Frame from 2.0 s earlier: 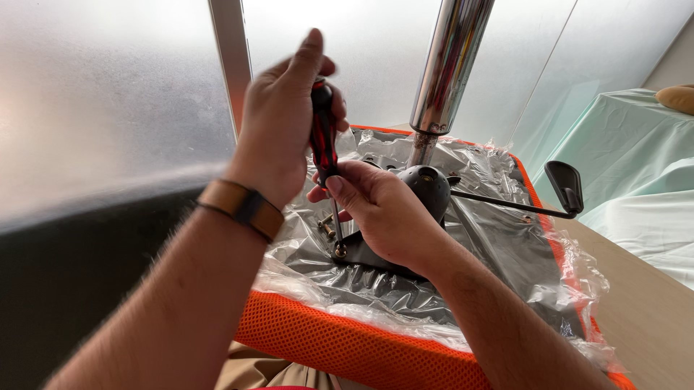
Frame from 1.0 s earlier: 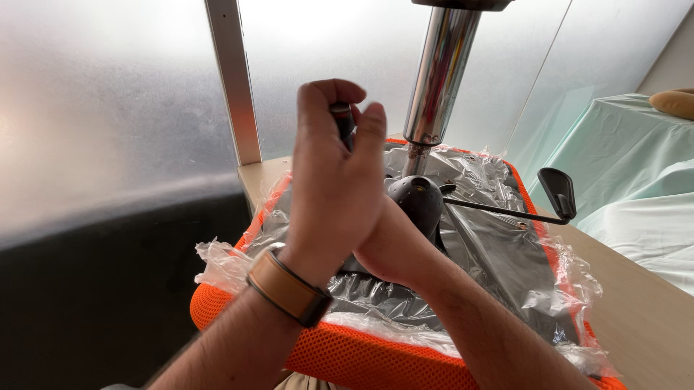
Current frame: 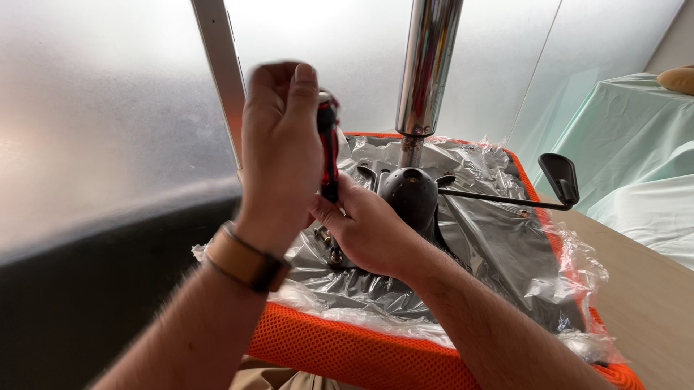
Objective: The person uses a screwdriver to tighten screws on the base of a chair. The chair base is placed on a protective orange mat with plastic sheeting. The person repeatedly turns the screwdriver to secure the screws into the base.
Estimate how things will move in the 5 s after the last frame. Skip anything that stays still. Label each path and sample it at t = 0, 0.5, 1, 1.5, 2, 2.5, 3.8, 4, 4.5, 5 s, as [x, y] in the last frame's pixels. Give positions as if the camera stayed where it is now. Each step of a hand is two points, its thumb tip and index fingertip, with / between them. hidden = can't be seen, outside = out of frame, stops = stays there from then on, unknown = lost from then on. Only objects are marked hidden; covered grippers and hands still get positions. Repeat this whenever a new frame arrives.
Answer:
red and black screwdriver: [329, 179] [323, 181] [310, 91] [329, 174] [328, 179] [322, 179] [323, 177] [335, 108] [340, 105] [324, 101]
left hand: [301, 62]/[309, 71] [318, 51]/[319, 113] [331, 25]/[338, 54] [335, 49]/[343, 91] [340, 50]/[351, 98] [327, 16]/[360, 76] [321, 63]/[335, 87] [366, 81]/[347, 74] [380, 89]/[340, 66] [365, 71]/[327, 58]
right hand: [312, 201]/[308, 189] [306, 202]/[303, 205] [324, 201]/[316, 196] [313, 194]/[312, 205] [310, 200]/[310, 216] [312, 202]/[311, 208] [317, 200]/[316, 207] [312, 199]/[302, 186] [312, 208]/[310, 205] [312, 201]/[305, 194]

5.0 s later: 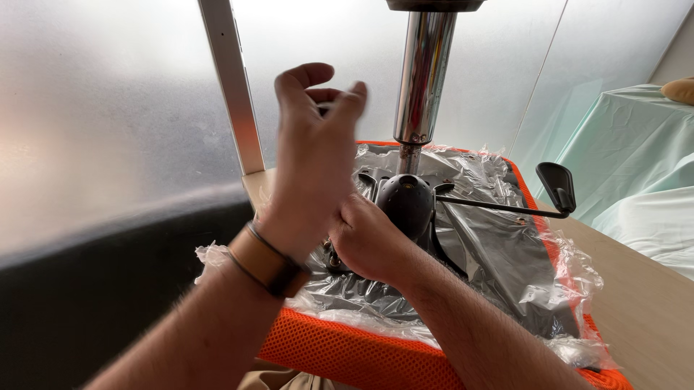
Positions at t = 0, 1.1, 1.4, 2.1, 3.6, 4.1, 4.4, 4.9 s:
red and black screwdriver: [324, 112] [325, 185] [317, 120] [323, 184] hidden [322, 186] [312, 118] [330, 185]
left hand: [362, 84]/[327, 71] [333, 72]/[339, 106] [345, 88]/[340, 102] [332, 60]/[331, 100] [306, 78]/[323, 101] [302, 86]/[321, 114] [326, 99]/[340, 110] [300, 92]/[313, 97]
right hand: [313, 207]/[307, 201] [314, 206]/[316, 204] [313, 215]/[310, 201] [310, 210]/[313, 197] [310, 207]/[313, 173] [309, 210]/[311, 205] [320, 221]/[313, 207] [318, 211]/[319, 201]

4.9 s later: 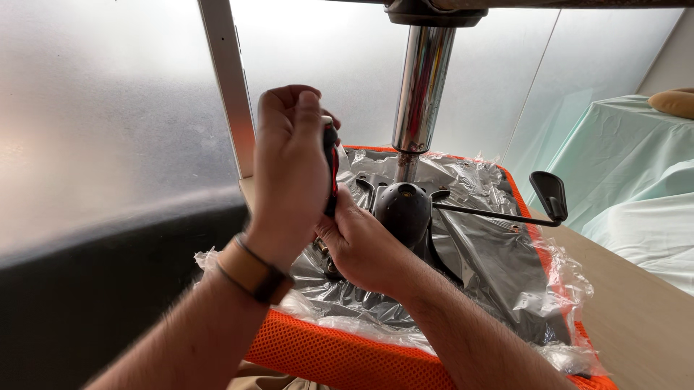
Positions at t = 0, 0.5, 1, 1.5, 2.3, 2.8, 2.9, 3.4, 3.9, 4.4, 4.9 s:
red and black screwdriver: [332, 190] [328, 196] [328, 161] [329, 125] [325, 169] [323, 194] [325, 196] [336, 205] [333, 159] [325, 199] [334, 139]
left hand: [306, 98]/[317, 103] [315, 79]/[312, 139] [388, 153]/[364, 118] [350, 101]/[343, 76] [394, 147]/[371, 105] [356, 92]/[363, 107] [381, 115]/[369, 91] [366, 109]/[385, 116] [354, 151]/[327, 106] [318, 83]/[323, 130] [372, 126]/[341, 104]
right hand: [319, 215]/[320, 205] [313, 214]/[319, 209] [310, 236]/[306, 220] [311, 224]/[308, 222] [305, 236]/[299, 219] [313, 216]/[311, 214] [307, 224]/[307, 211] [309, 231]/[317, 237] [303, 238]/[308, 237] [311, 222]/[320, 211] [308, 239]/[306, 231]

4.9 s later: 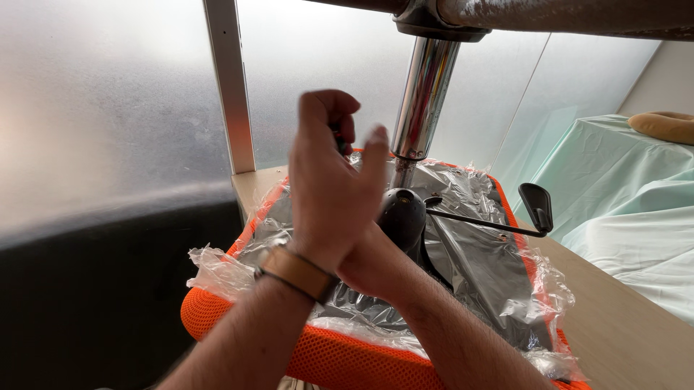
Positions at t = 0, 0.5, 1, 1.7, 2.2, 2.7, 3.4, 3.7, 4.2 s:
red and black screwdriver: [339, 141] [336, 139] [332, 133] [343, 142] [337, 146] [337, 167] [324, 196] [336, 131] [338, 131]
left hand: [380, 131]/[351, 108] [387, 158]/[338, 109] [374, 129]/[336, 89] [389, 150]/[341, 107] [356, 139]/[329, 111] [328, 116]/[337, 124] [325, 83]/[336, 112] [390, 149]/[337, 120] [385, 132]/[343, 96]
right hand: [306, 239]/[305, 231] [302, 248]/[305, 232] [307, 225]/[305, 193] [302, 230]/[300, 213] [308, 231]/[306, 220] [317, 215]/[314, 191] [316, 219]/[311, 205] [302, 230]/[299, 218] [311, 228]/[307, 224]

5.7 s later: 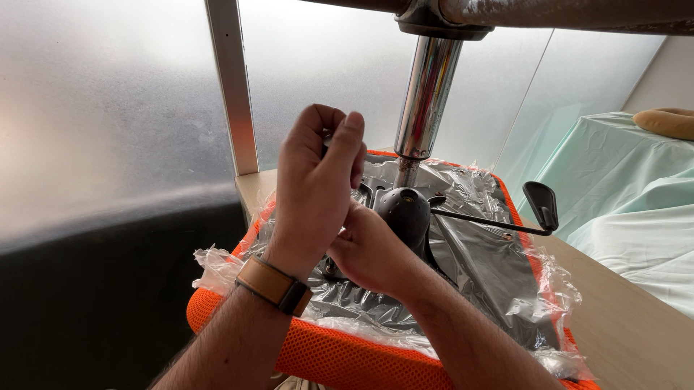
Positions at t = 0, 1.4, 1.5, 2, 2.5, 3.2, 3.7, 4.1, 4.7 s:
red and black screwdriver: [326, 148] [435, 233] [440, 235] [438, 235] [402, 273] [353, 250] [328, 238] [372, 257] [388, 265]
orange office chair with chrome column: [403, 229] [403, 229] [403, 229] [403, 229] [403, 229] [398, 233] [428, 238] stops
left hand: [355, 114]/[351, 138] [434, 185]/[440, 162] [438, 194]/[444, 171] [439, 196]/[440, 169] [423, 275]/[420, 246] [452, 346]/[464, 312] [349, 240]/[334, 207] [389, 258]/[380, 227] [402, 269]/[402, 242]
right hand: [321, 235]/[315, 219] [428, 269]/[422, 252] [429, 270]/[424, 251] [434, 265]/[420, 243] [506, 224]/[524, 204] [513, 260]/[536, 256] [518, 252]/[577, 245] [566, 225]/[557, 226] [563, 227]/[549, 230]

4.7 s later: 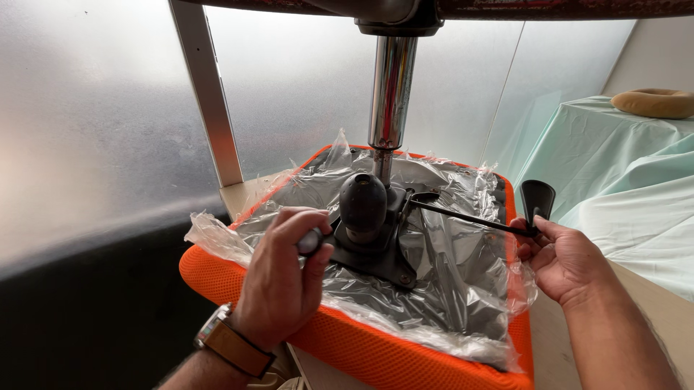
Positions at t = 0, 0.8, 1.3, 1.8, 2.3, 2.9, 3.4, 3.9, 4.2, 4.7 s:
red and black screwdriver: [310, 242] [315, 225] [365, 219] [365, 217] [374, 214] [382, 214] [388, 217] [390, 217] [389, 215] [382, 213]
orange office chair with chrome column: [364, 220] [411, 233] stops
left hand: [328, 247]/[319, 220] [305, 184]/[270, 140] [349, 157]/[339, 129] [347, 161]/[347, 139] [364, 160]/[369, 132] [384, 172]/[377, 132] [407, 186]/[393, 143] [403, 186]/[396, 164] [409, 189]/[399, 178] [408, 161]/[389, 111]
right hand: [538, 217]/[526, 221] [484, 191]/[494, 177] [388, 276]/[381, 261] [377, 290]/[374, 278] [374, 289]/[371, 279] [375, 290]/[372, 280] [377, 291]/[374, 280] [381, 290]/[381, 280] stops

